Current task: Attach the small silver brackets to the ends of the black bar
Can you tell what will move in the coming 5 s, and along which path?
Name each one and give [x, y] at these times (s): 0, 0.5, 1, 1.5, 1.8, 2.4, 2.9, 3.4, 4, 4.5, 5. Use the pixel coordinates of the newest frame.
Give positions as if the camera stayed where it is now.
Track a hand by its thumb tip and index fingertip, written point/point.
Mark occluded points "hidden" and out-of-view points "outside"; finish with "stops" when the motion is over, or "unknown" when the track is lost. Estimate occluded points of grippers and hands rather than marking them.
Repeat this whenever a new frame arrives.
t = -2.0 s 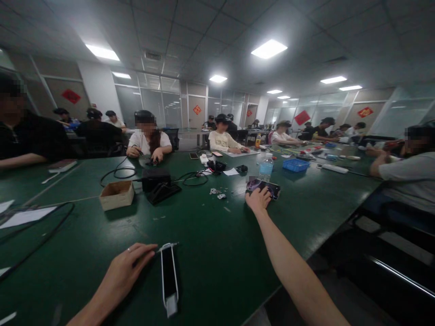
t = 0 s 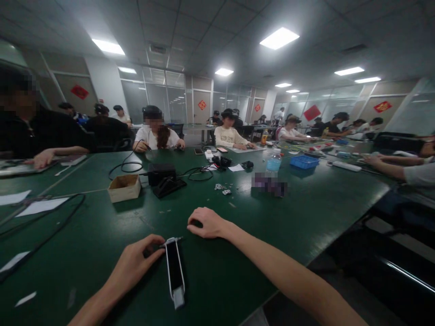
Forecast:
left hand: [165, 248]/[166, 245] [162, 247]/[164, 249] [162, 253]/[164, 251] [160, 253]/[163, 251] [160, 254]/[162, 252] [163, 253]/[164, 250] [162, 254]/[165, 250] [161, 254]/[163, 251] stops
right hand: [190, 226]/[191, 223] [241, 189]/[239, 186] unknown

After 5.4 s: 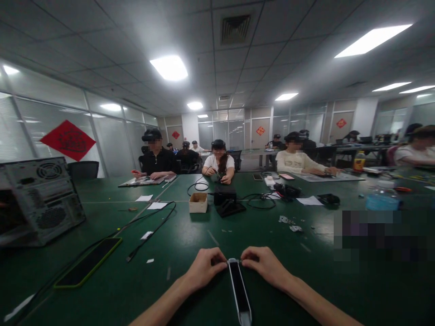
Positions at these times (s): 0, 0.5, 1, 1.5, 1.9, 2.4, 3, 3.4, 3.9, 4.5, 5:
black bar with silver frame: [239, 289] [240, 292] [240, 291] [239, 289] [238, 290] [242, 291] [247, 302] [241, 311] [234, 322] [243, 311] [249, 295]
left hand: [228, 265]/[228, 264] [229, 263]/[229, 265] [230, 261]/[230, 265] [232, 263]/[230, 264] [232, 262]/[231, 265] [233, 259]/[230, 263] [234, 267]/[240, 263] [233, 269]/[243, 271] [235, 276]/[246, 281] [232, 268]/[242, 270] [228, 261]/[239, 257]
right hand: [243, 261]/[242, 262] [243, 263]/[244, 262] [241, 264]/[245, 260] [243, 265]/[245, 260] [247, 261]/[246, 260] [251, 257]/[247, 253] [248, 258]/[249, 259] [249, 272]/[251, 268] [253, 285]/[249, 286] [250, 270]/[250, 268] [248, 256]/[249, 254]

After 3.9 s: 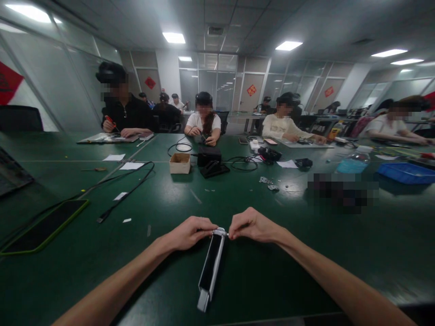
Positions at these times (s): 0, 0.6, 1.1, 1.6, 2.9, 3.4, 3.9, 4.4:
black bar with silver frame: [212, 265] [220, 257] [227, 244] [226, 245] [221, 247] stops
left hand: [215, 232]/[225, 234] [213, 226]/[222, 225] [208, 220]/[220, 216] [206, 222]/[221, 216] [210, 222]/[217, 223] [209, 222]/[216, 223] [212, 224]/[217, 222] [213, 224]/[214, 225]
right hand: [232, 238]/[228, 239] [230, 226]/[230, 225] [229, 215]/[230, 213] [229, 217]/[232, 216] unknown

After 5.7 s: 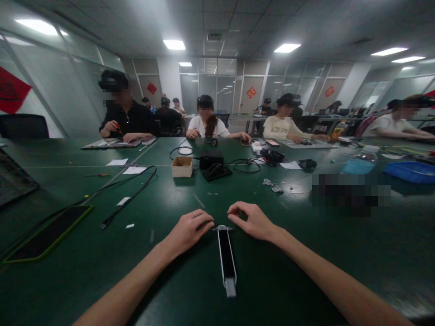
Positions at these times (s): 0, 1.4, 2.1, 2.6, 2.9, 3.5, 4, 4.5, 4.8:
left hand: [212, 224]/[215, 223] [213, 231]/[215, 231] [215, 229]/[218, 231] [217, 228]/[217, 230] [215, 229]/[216, 229] [215, 230]/[213, 232] stops
right hand: [230, 219]/[228, 217] [238, 212]/[239, 213] [280, 178]/[278, 177] [285, 176]/[283, 176] [256, 184]/[255, 184] [234, 227]/[232, 224] [233, 230]/[231, 227] [233, 230]/[227, 225] [233, 231]/[227, 225]

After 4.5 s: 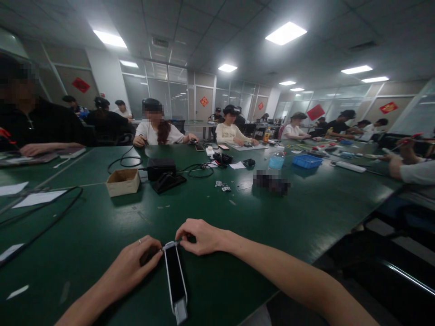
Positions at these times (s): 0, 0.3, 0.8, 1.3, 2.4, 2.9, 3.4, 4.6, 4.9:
black bar with silver frame: [175, 278] [174, 277] [174, 269] [174, 267] [172, 265] [173, 265] [174, 274] stops
left hand: [162, 253]/[163, 254] [161, 253]/[162, 255] [159, 256]/[161, 257] [160, 254]/[161, 258] [154, 260]/[158, 258] [158, 256]/[161, 258] [159, 257]/[164, 254] [162, 255]/[166, 251] [163, 253]/[167, 250]
right hand: [183, 245]/[177, 242] [183, 247]/[177, 242] [181, 249]/[176, 246] [181, 250]/[176, 246] [183, 248]/[175, 246] [181, 248]/[175, 246] [185, 234]/[183, 226] [223, 185]/[229, 181] [223, 183]/[229, 181]

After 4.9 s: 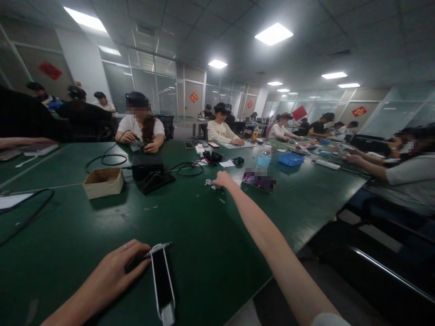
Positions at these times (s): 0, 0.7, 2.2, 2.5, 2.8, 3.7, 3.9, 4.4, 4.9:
right hand: [213, 183]/[218, 180] [174, 238]/[171, 238] [167, 254]/[165, 244] [167, 253]/[168, 246] [167, 253]/[167, 246] [168, 251]/[168, 246] [167, 252]/[167, 247] [208, 189]/[209, 185] [224, 185]/[222, 182]

